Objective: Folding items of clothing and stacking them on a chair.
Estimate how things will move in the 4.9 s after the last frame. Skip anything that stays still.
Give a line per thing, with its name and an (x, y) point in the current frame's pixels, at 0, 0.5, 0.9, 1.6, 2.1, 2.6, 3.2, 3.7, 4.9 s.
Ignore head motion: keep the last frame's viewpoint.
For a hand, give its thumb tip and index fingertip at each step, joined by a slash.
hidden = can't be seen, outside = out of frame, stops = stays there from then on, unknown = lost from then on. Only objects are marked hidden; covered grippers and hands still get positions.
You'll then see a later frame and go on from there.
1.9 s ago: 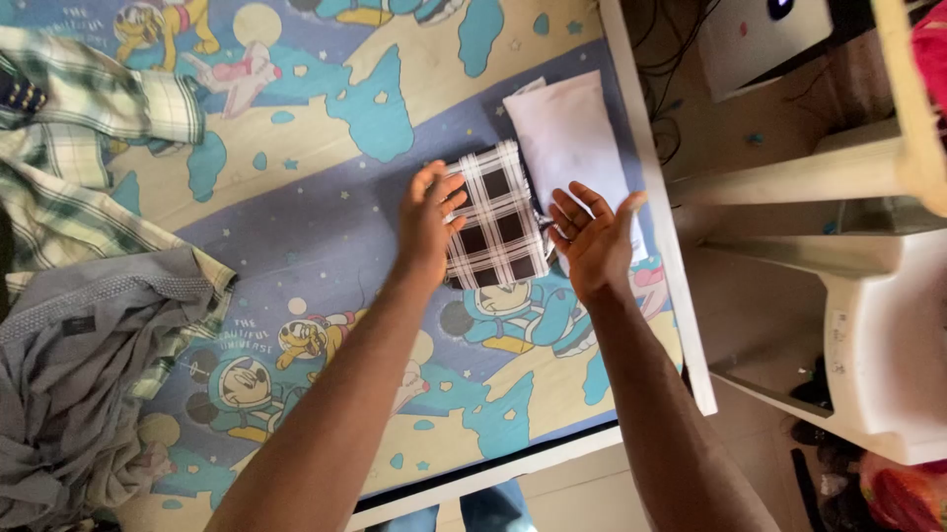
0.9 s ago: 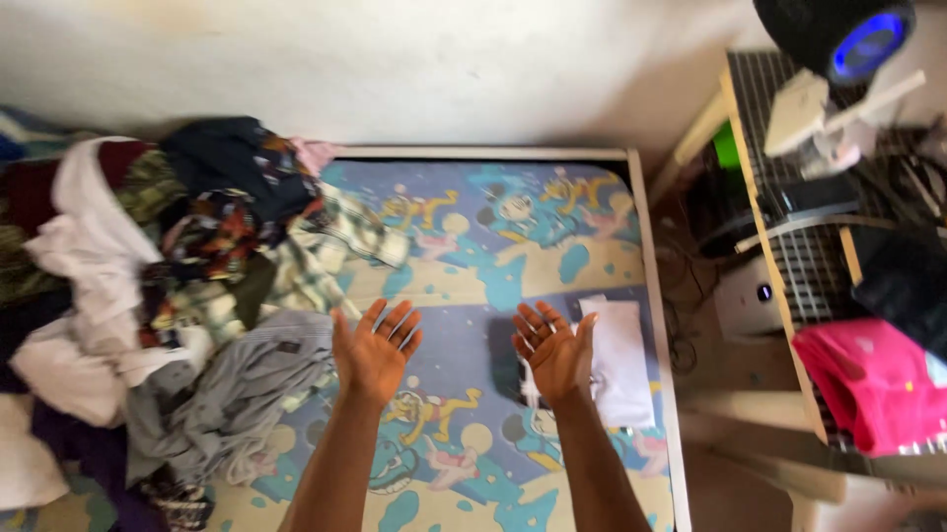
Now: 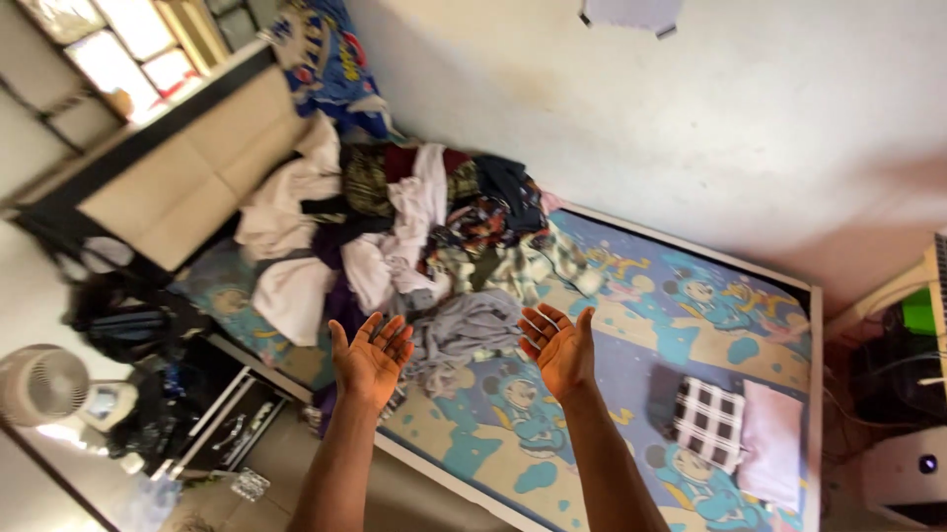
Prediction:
left hand: (331, 321)/(379, 312) (303, 384)/(285, 354) (270, 395)/(261, 337) (264, 349)/(258, 297) (213, 297)/(215, 250) (183, 244)/(175, 199) (263, 234)/(262, 202) (310, 233)/(311, 211) (325, 232)/(331, 221)
right hand: (593, 308)/(539, 305) (399, 364)/(421, 342) (362, 358)/(375, 316) (368, 306)/(378, 275) (324, 271)/(340, 244) (316, 283)/(341, 262) (371, 261)/(391, 249) (385, 243)/(401, 241) (378, 257)/(391, 260)

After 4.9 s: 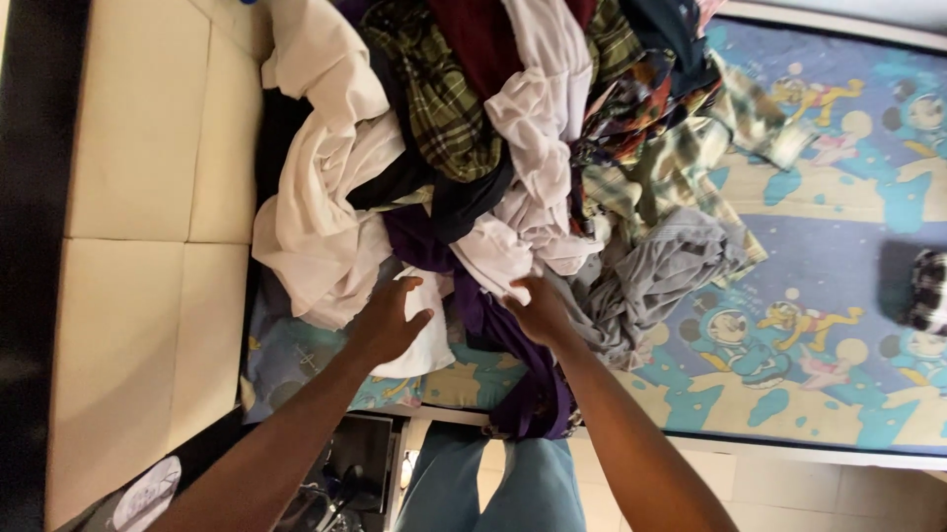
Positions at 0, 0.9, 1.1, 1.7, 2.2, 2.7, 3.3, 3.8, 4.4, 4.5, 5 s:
pale pink T-shirt: (493, 256) (463, 266) (443, 259) (480, 336) outside outside outside outside outside outside outside
left hand: (430, 314)/(419, 281) (440, 310)/(424, 282) (445, 313)/(434, 287) (448, 326)/(481, 290) (686, 449)/(684, 418) outside outside outside outside outside outside
right hand: (505, 297)/(515, 284) (480, 243)/(482, 246) (475, 236)/(482, 240) (535, 269)/(517, 251) outside/(704, 452) outside outside outside outside outside outside

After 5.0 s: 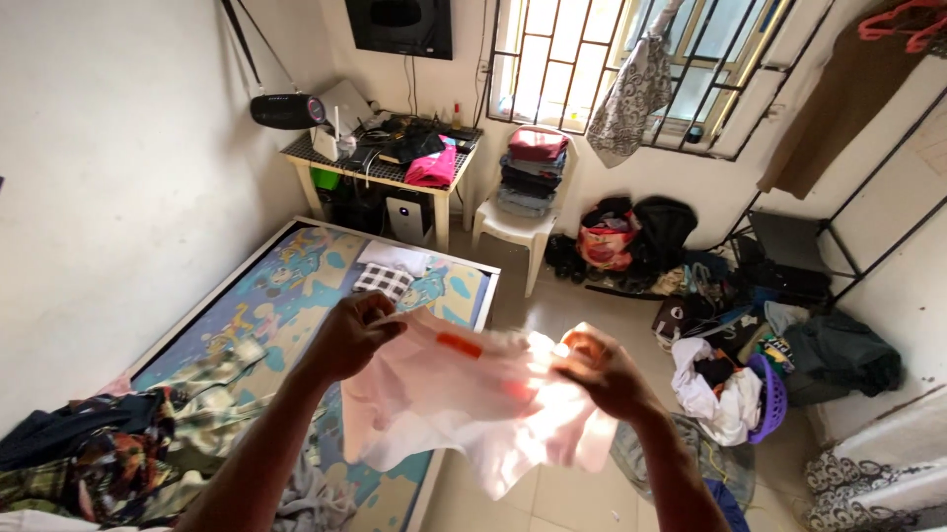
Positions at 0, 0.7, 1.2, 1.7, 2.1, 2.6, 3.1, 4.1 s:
pale pink T-shirt: (481, 402) (578, 434) (618, 440) (630, 448) (565, 438) (515, 408) (475, 402) (507, 390)
left hand: (403, 325)/(387, 328) (547, 358)/(554, 363) (607, 375)/(611, 358) (623, 368)/(619, 357) (587, 368)/(575, 357) (507, 347)/(503, 331) (481, 331)/(486, 322) (522, 328)/(523, 324)
right hand: (552, 364)/(566, 354) (588, 362)/(583, 360) (624, 387)/(619, 369) (642, 382)/(636, 361) (621, 400)/(628, 397) (581, 383)/(585, 383) (512, 437)/(539, 418) (554, 424)/(538, 416)

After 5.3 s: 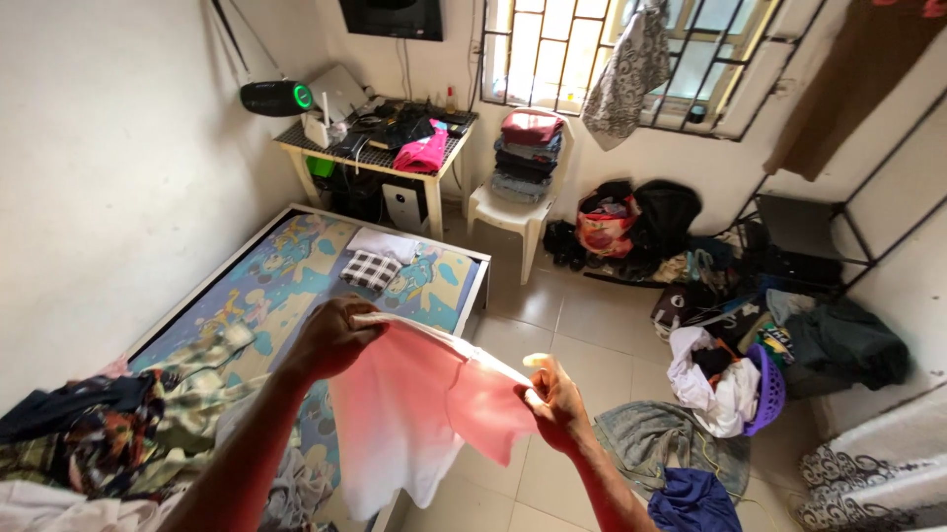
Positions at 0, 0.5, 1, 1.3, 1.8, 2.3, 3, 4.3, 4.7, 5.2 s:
pale pink T-shirt: (414, 402) (432, 386) (460, 437) (516, 455) (536, 440) (548, 444) (517, 424) (494, 413) (463, 355) (479, 360)
left hand: (383, 326)/(373, 310) (429, 341)/(422, 321) (468, 397)/(471, 396) (489, 408)/(503, 394) (558, 394)/(558, 357) (554, 380)/(543, 366) (485, 355)/(469, 365) (484, 341)/(486, 316) (469, 306)/(499, 300) (493, 297)/(507, 304)
right hand: (522, 389)/(528, 368) (492, 370)/(505, 373) (544, 374)/(529, 373) (524, 362)/(510, 354) (549, 360)/(555, 338) (568, 406)/(566, 412) (549, 387)/(546, 382) (517, 368)/(504, 369) (484, 331)/(485, 329) (502, 320)/(522, 302)

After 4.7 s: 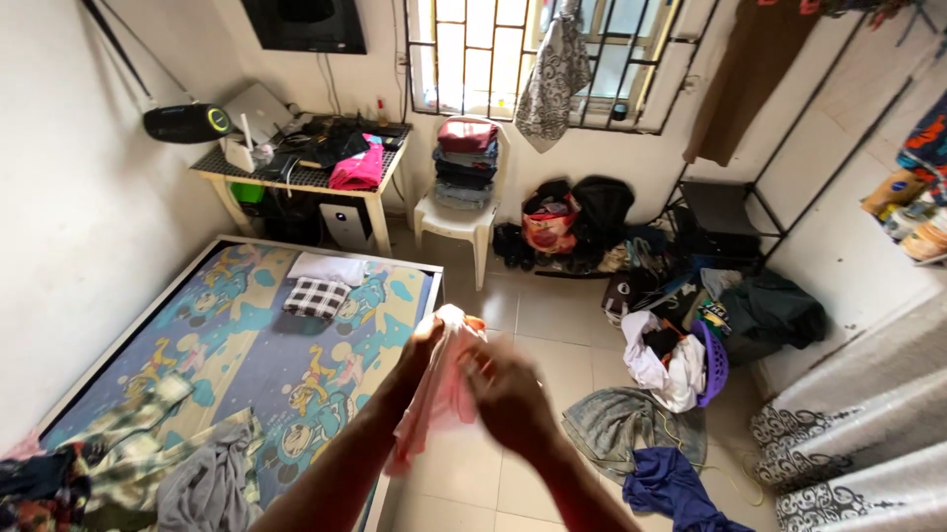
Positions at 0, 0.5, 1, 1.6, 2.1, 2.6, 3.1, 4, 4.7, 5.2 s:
pale pink T-shirt: (441, 384) (460, 388) (455, 392) (448, 379) (448, 394) (477, 411) (539, 414) (441, 412) (457, 401) (452, 389)
left hand: (441, 333)/(469, 321) (465, 321)/(479, 325) (434, 321)/(451, 319) (433, 304)/(447, 311) (413, 317)/(427, 315) (424, 352)/(431, 367) (471, 361)/(464, 359) (432, 334)/(433, 353) (409, 322)/(412, 325) (399, 308)/(396, 311)
right hand: (465, 362)/(463, 357) (478, 343)/(495, 323) (519, 360)/(525, 347) (492, 379)/(504, 366) (529, 372)/(539, 369) (559, 357)/(558, 341) (650, 331)/(645, 314) (496, 438)/(472, 426) (464, 408)/(468, 382) (519, 362)/(503, 352)

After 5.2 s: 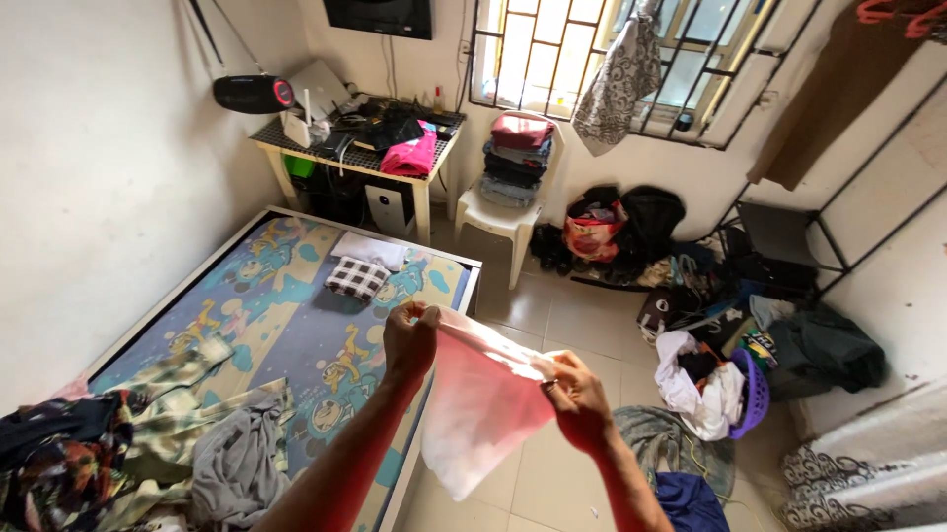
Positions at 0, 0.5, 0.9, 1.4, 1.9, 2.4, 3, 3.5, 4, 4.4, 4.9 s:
pale pink T-shirt: (476, 396) (542, 409) (557, 421) (573, 410) (571, 432) (460, 387) (466, 391) (517, 402) (467, 407) (464, 396) (508, 391)
left hand: (432, 307)/(427, 310) (497, 352)/(503, 338) (507, 345)/(514, 342) (521, 364)/(506, 357) (508, 344)/(504, 336) (433, 484)/(421, 475) (366, 522)/(368, 511) (403, 453)/(425, 428) (439, 393)/(468, 363) (445, 365)/(458, 348) (452, 318)/(453, 306)
right hand: (547, 377)/(532, 365) (582, 377)/(576, 375) (636, 393)/(622, 389) (656, 369)/(646, 383) (597, 385)/(606, 394) (419, 492)/(427, 409) (498, 399)/(490, 392) (650, 304)/(646, 309) (491, 422)/(490, 404) (434, 482)/(456, 429) (587, 364)/(575, 366)

